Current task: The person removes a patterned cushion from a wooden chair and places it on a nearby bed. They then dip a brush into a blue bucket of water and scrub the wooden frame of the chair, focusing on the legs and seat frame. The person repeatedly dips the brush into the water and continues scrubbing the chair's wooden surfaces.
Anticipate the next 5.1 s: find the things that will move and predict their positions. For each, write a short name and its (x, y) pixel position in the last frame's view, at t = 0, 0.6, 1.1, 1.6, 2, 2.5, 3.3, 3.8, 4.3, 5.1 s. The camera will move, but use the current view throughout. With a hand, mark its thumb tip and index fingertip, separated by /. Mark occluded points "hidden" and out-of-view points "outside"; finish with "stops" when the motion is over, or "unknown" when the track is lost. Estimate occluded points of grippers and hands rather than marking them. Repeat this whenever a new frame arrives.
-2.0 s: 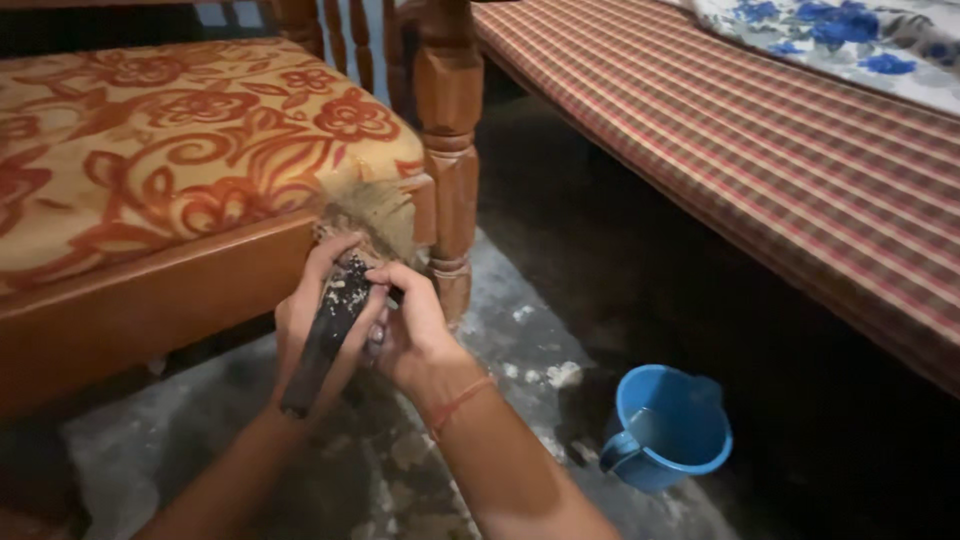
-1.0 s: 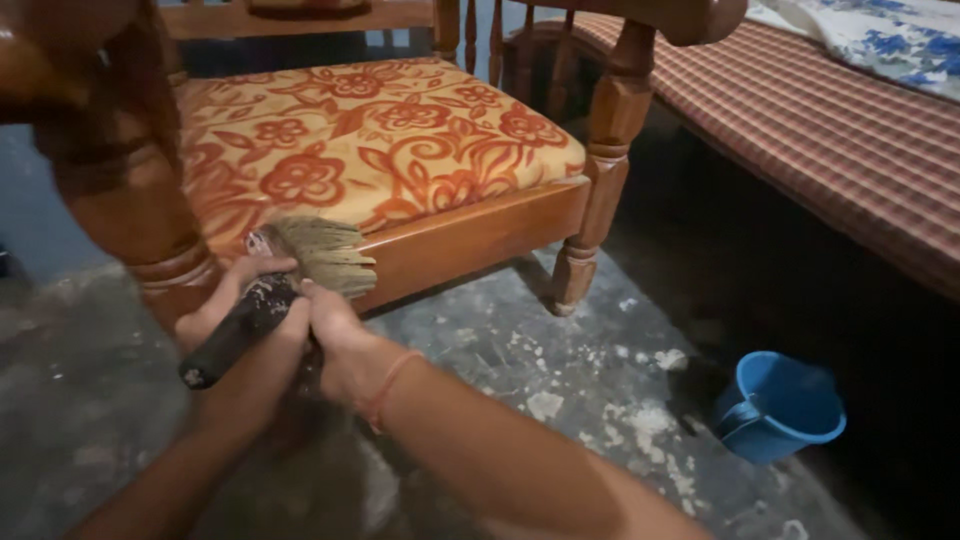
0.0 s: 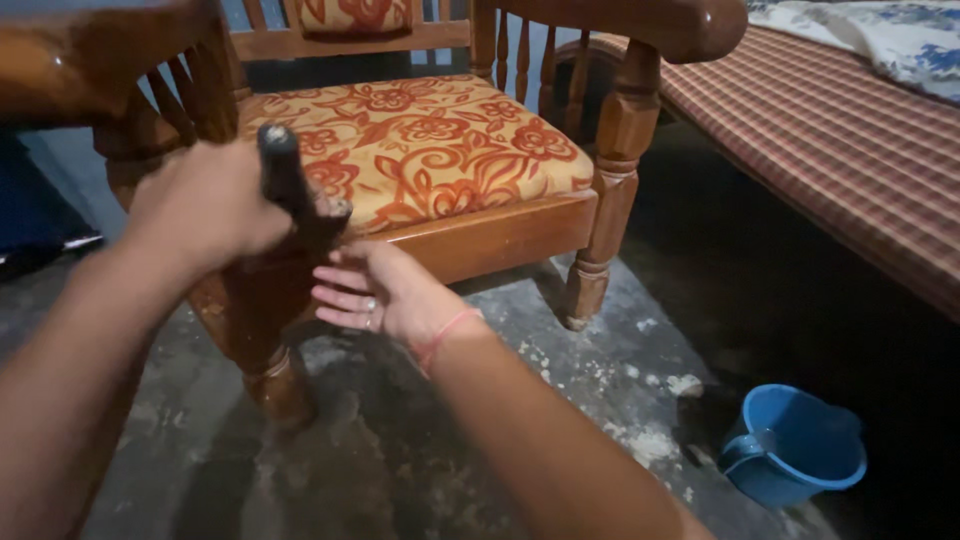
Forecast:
black-handled paintbrush: (305, 206) (296, 206) (248, 179) (324, 186) (337, 150) (241, 174) (404, 179) (495, 205) (501, 188) (263, 181)
left hand: (274, 221)/(268, 194) (278, 238)/(278, 211) (215, 225)/(211, 179) (306, 224)/(300, 185) (314, 194)/(314, 149) (221, 223)/(210, 182) (378, 211)/(380, 173) (470, 212)/(481, 184) (467, 204)/(476, 178) (242, 228)/(236, 185)
right hand: (347, 249)/(332, 258) (315, 244)/(329, 187) (284, 218)/(286, 186) (358, 214)/(356, 186) (371, 181)/(369, 148) (280, 207)/(278, 172) (430, 205)/(427, 176) (512, 231)/(523, 195) (497, 205)/(498, 189) (290, 204)/(293, 184)

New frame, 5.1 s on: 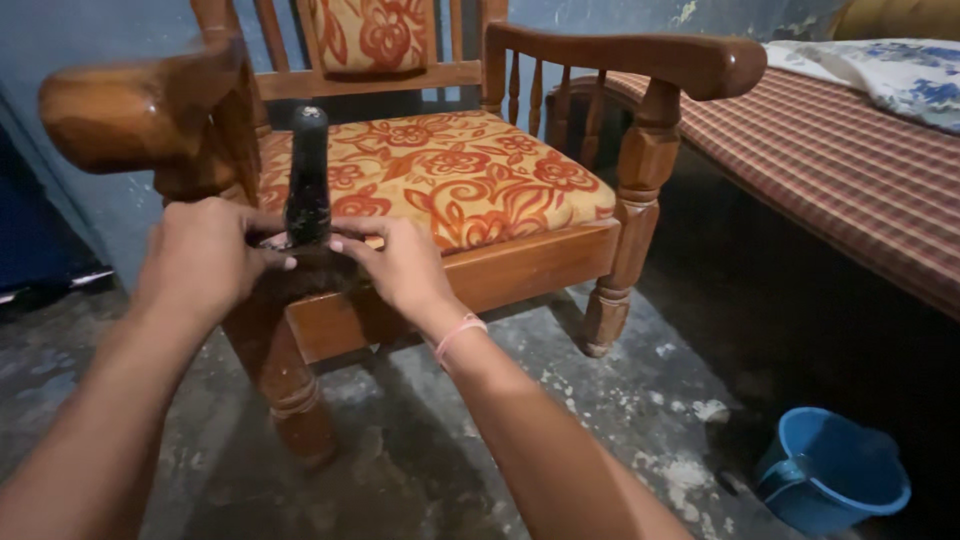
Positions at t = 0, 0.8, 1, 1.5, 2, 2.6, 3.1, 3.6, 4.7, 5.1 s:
black-handled paintbrush: (309, 220) (334, 196) (340, 207) (371, 198) (455, 220) (550, 252) (583, 251) (647, 246) (579, 275) (511, 289)
left hand: (288, 265)/(283, 224) (305, 241)/(293, 197) (328, 254)/(313, 212) (355, 234)/(342, 194) (423, 241)/(426, 213) (515, 259)/(515, 229) (531, 238)/(556, 255) (617, 261)/(630, 256) (552, 268)/(563, 273) (474, 280)/(492, 289)
right hand: (334, 242)/(336, 223) (360, 222)/(361, 201) (371, 235)/(368, 204) (405, 232)/(396, 196) (478, 211)/(463, 222) (577, 229)/(550, 240) (619, 230)/(600, 235) (679, 233)/(664, 234) (594, 265)/(600, 245) (525, 290)/(539, 260)

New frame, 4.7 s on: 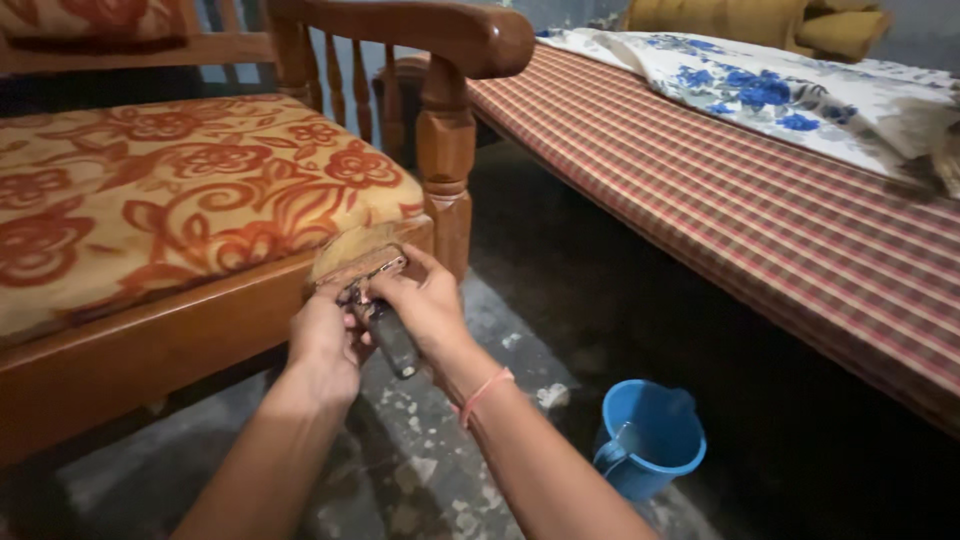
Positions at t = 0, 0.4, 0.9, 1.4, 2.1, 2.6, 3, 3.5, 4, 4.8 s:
black-handled paintbrush: (369, 288) (276, 320) (136, 381) outside (138, 373) (273, 324) (398, 273) (438, 258) (421, 273) (369, 303)
left hand: (342, 281)/(355, 286) (223, 316)/(258, 321) (72, 398)/(136, 415) outside (70, 385)/(95, 410) (234, 325)/(267, 321) (384, 268)/(402, 275) (418, 256)/(431, 278) (407, 267)/(432, 277) (354, 312)/(384, 309)
right hand: (372, 278)/(390, 249) (279, 324)/(313, 277) (131, 383)/(145, 333) outside (150, 364)/(155, 321) (297, 317)/(305, 277) (420, 263)/(434, 232) (458, 249)/(466, 229) (411, 261)/(449, 220) (343, 318)/(384, 263)

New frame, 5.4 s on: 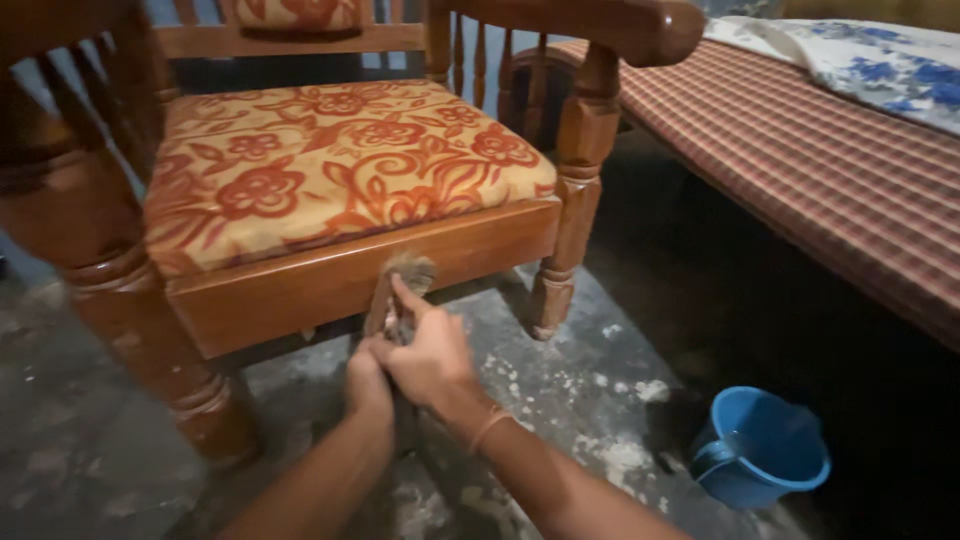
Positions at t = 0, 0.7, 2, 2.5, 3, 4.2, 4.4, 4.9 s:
black-handled paintbrush: (390, 312) (174, 428) (267, 416) (254, 445) (247, 384) (241, 403) (255, 410) (410, 355)
left hand: (380, 338)/(399, 333) (163, 471)/(200, 451) (295, 451)/(318, 435) (261, 474)/(288, 449) (240, 427)/(260, 407) (251, 454)/(277, 420) (266, 445)/(288, 413) (404, 383)/(430, 367)
right hand: (372, 342)/(400, 275) (149, 497)/(152, 375) (248, 523)/(247, 411) (236, 515)/(229, 414) (248, 460)/(248, 353) (251, 483)/(263, 388) (266, 472)/(273, 379) (407, 413)/(431, 341)

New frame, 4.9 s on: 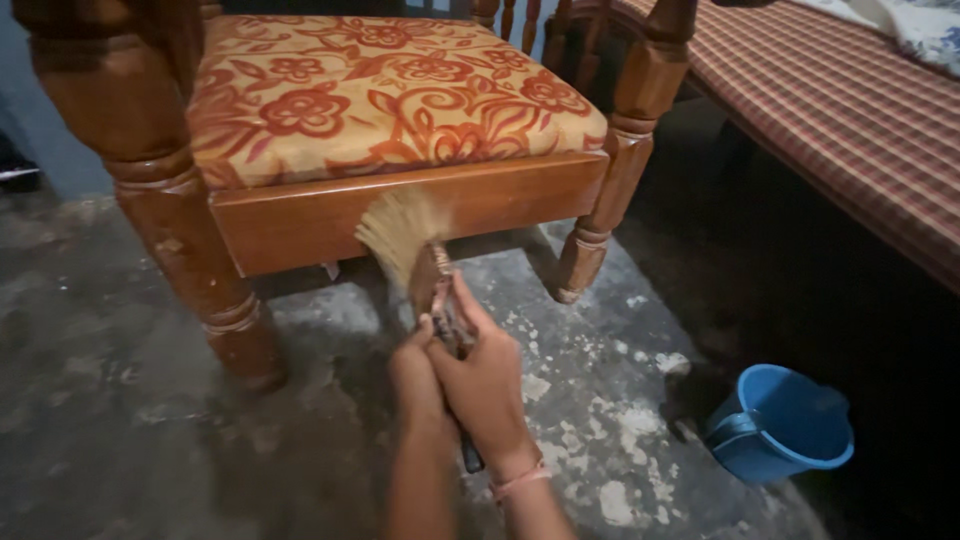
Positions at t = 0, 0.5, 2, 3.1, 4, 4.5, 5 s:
black-handled paintbrush: (434, 285) (501, 280) (282, 337) (269, 341) (236, 294) (268, 302) (300, 291)
left hand: (424, 315)/(450, 303) (479, 304)/(500, 300) (302, 376)/(323, 357) (282, 390)/(301, 378) (244, 339)/(266, 321) (275, 351)/(295, 333) (297, 328)/(320, 314)
right hand: (430, 335)/(458, 269) (485, 312)/(522, 254) (282, 388)/(294, 314) (271, 415)/(278, 338) (233, 363)/(244, 273) (272, 375)/(284, 287) (302, 346)/(315, 300)

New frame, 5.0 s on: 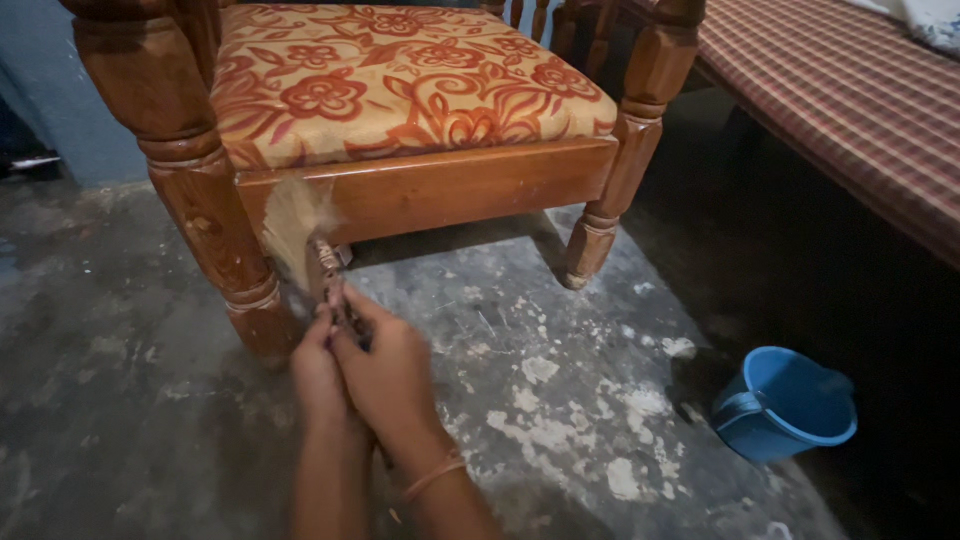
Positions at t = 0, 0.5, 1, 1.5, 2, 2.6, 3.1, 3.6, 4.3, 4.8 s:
black-handled paintbrush: (326, 270) (468, 257) (332, 261) (356, 267) (528, 231) (373, 241) (407, 250) (512, 222) (504, 226) (291, 261)
left hand: (321, 307)/(343, 295) (453, 277)/(475, 277) (333, 289)/(352, 282) (363, 285)/(381, 271) (516, 257)/(528, 271) (375, 277)/(396, 272) (417, 278)/(447, 275) (518, 233)/(538, 240) (503, 250)/(515, 257) (306, 294)/(323, 289)
right hand: (331, 321)/(341, 278) (459, 295)/(479, 268) (337, 308)/(349, 273) (380, 307)/(376, 272) (524, 274)/(537, 245) (411, 260)/(414, 248) (433, 281)/(424, 270) (529, 254)/(523, 236) (516, 262)/(513, 243) (331, 312)/(321, 288)

